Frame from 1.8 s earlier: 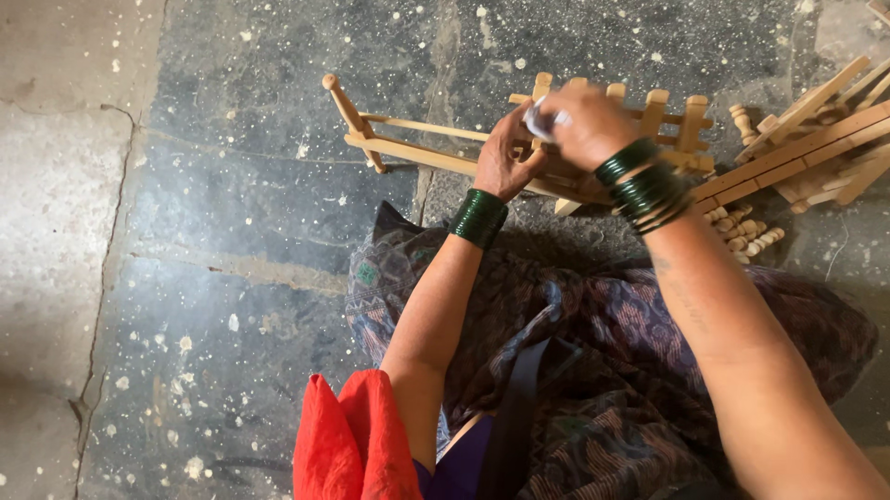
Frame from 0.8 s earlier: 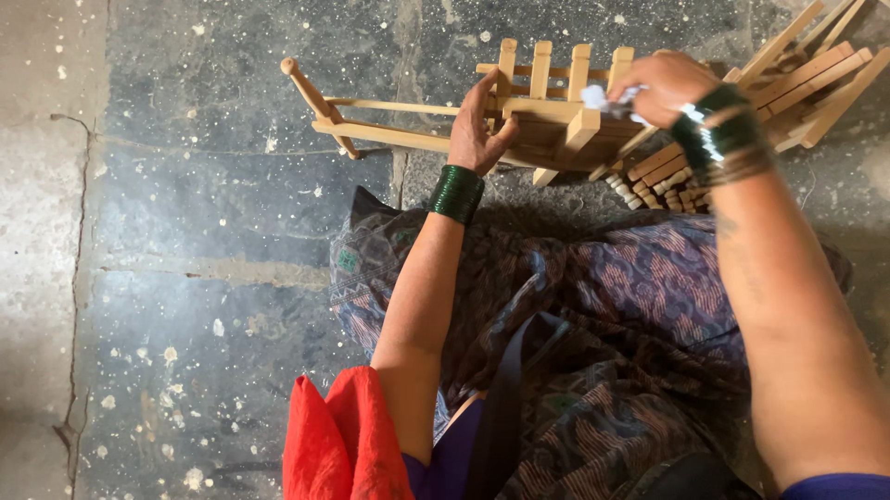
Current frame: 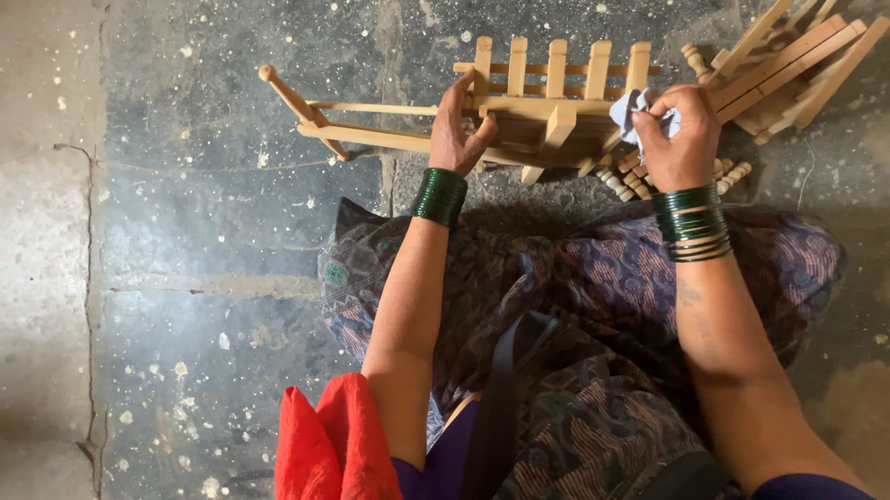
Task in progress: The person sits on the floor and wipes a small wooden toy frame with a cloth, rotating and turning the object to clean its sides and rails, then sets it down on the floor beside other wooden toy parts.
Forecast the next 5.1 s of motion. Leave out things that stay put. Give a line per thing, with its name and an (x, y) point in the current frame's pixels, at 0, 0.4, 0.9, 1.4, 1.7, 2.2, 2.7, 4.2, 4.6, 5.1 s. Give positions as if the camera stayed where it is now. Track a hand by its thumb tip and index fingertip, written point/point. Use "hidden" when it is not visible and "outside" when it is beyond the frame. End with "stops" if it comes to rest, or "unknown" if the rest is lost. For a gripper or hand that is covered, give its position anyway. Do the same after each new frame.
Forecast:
wooden toy cart frame: (526, 112) (524, 114) (521, 116) (521, 117) (521, 116) (519, 116) (521, 116) (524, 126) (520, 104) (504, 126)
white cloth: (637, 114) (668, 116) (663, 118) (708, 115) (656, 133) (670, 127) (646, 131) (649, 142) (608, 170) (544, 213)
left hand: (488, 119)/(469, 69) (485, 122)/(466, 72) (482, 123)/(464, 72) (482, 125)/(464, 74) (480, 124)/(462, 73) (480, 125)/(462, 75) (480, 125)/(463, 74) (472, 142)/(422, 80) (480, 129)/(411, 90) (447, 109)/(425, 100)
right hand: (640, 114)/(657, 114) (684, 112)/(681, 97) (651, 116)/(669, 107) (706, 107)/(719, 102) (670, 111)/(668, 98) (678, 106)/(680, 94) (667, 109)/(665, 96) (626, 141)/(628, 125) (585, 171)/(590, 156) (560, 214)/(529, 198)

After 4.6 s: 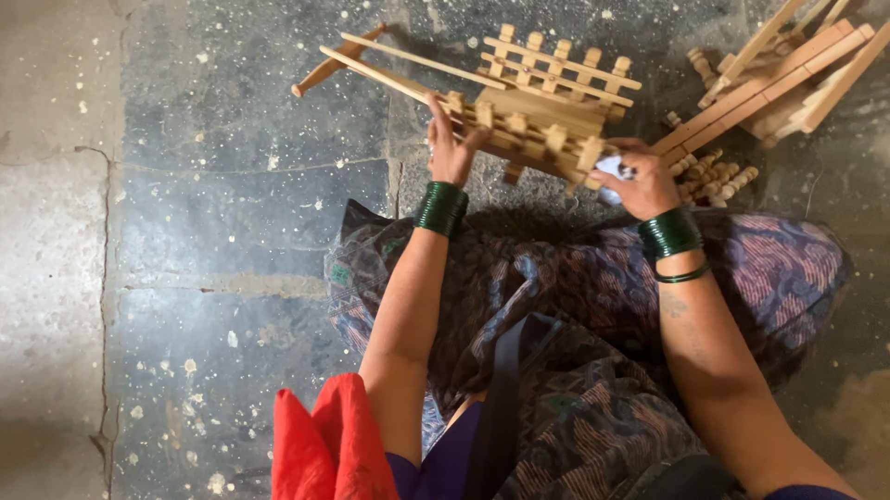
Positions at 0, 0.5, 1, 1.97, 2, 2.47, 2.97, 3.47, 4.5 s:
wooden toy cart frame: (526, 108) (511, 130) (516, 131) (528, 77) (526, 79) (523, 86) (530, 90) (532, 103) (540, 101)
white cloth: (613, 174) (549, 217) (630, 113) (589, 174) (588, 176) (584, 176) (653, 136) (543, 89) outside
left hand: (486, 133)/(419, 95) (454, 113)/(433, 105) (471, 137)/(427, 118) (474, 123)/(445, 68) (476, 123)/(444, 67) (468, 106)/(444, 72) (469, 123)/(464, 88) (483, 129)/(477, 96) (486, 145)/(480, 113)
right hand: (591, 175)/(596, 160) (566, 218)/(534, 201) (637, 90)/(639, 96) (582, 158)/(596, 134) (581, 159)/(596, 134) (576, 162)/(587, 141) (655, 137)/(653, 120) (548, 81)/(560, 74) outside

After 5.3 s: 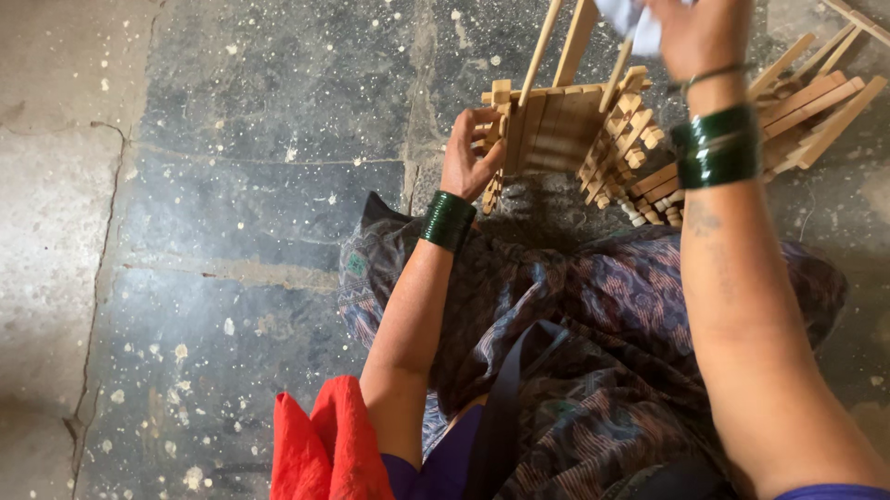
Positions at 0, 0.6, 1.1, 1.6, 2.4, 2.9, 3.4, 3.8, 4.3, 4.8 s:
white cloth: (629, 19) (675, 66) (598, 19) (576, 44) (640, 62) (726, 11) outside outside outside outside
left hand: (502, 142)/(493, 118) (508, 153)/(489, 92) (511, 161)/(492, 101) (507, 173)/(491, 111) (508, 166)/(491, 105) (505, 167)/(490, 105) (504, 161)/(489, 103) stops
right hand: outside (651, 65)/(659, 47) (609, 6)/outside (565, 43)/(572, 6) (649, 63)/(659, 33) unknown

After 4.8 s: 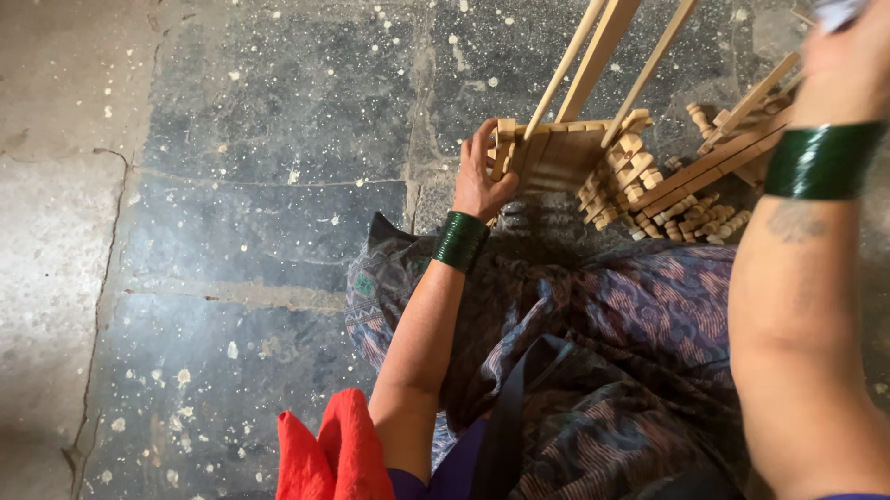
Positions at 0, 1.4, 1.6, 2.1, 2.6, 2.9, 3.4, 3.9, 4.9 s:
white cloth: (837, 12) (642, 132) (646, 123) (672, 155) (658, 148) (661, 167) (658, 183) (648, 203) (655, 138)
left hand: (508, 176)/(491, 119) (501, 176)/(488, 118) (500, 178)/(486, 121) (497, 172)/(485, 115) stops
right hand: outside (635, 129)/(635, 109) (635, 120)/(631, 117) (661, 140)/(658, 138) (649, 128)/(644, 128) (640, 157)/(648, 148) (657, 162)/(649, 157) (650, 163)/(636, 156) (644, 155)/(639, 140)

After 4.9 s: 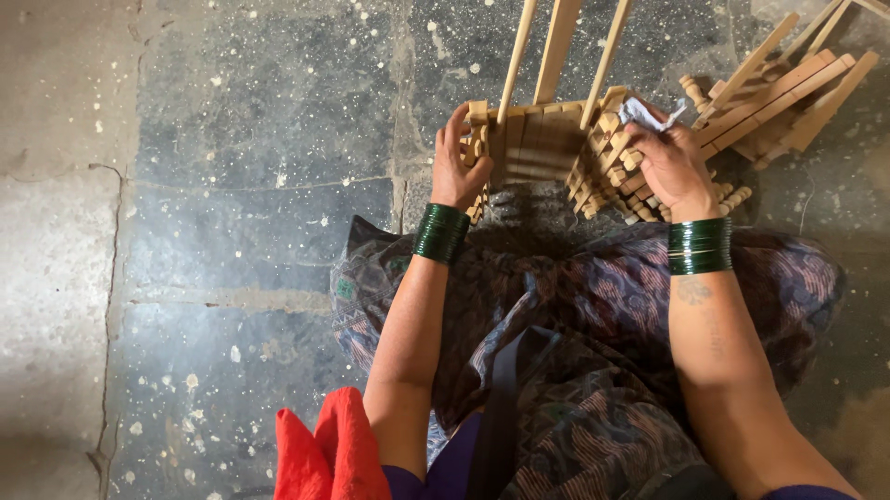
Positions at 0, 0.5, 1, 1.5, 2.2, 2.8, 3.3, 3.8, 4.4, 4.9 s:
white cloth: (648, 115) (660, 113) (661, 126) (674, 164) (694, 144) (527, 131) (516, 155) (514, 165) (511, 185) (532, 121)
right hand: (637, 134)/(631, 118) (652, 125)/(647, 107) (655, 137)/(652, 121) (670, 177)/(664, 155) (680, 154)/(686, 138) (527, 136)/(529, 108) (523, 168)/(513, 138) (513, 180)/(504, 148) (514, 183)/(500, 161) (524, 118)/(528, 94)

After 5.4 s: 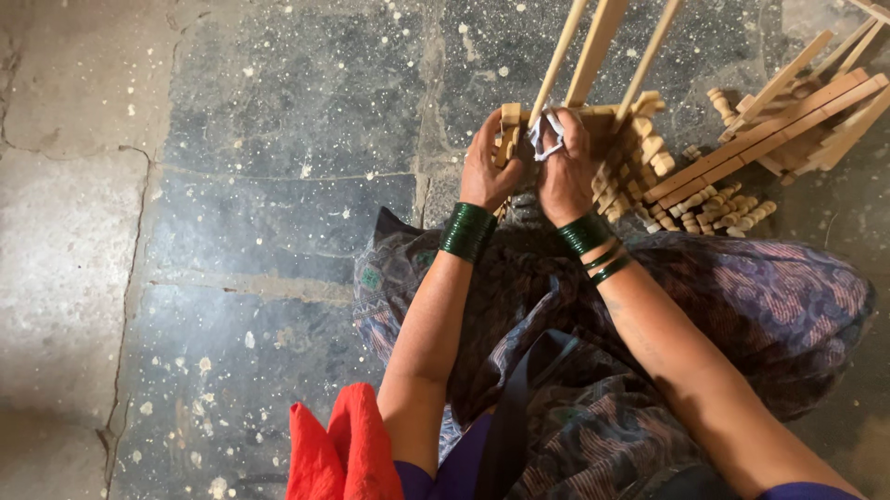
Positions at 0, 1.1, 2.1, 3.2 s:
white cloth: (545, 135) (648, 92) (657, 92) (638, 88)
right hand: (546, 134)/(544, 115) (648, 97)/(648, 92) (656, 93)/(644, 96) (623, 82)/(626, 80)

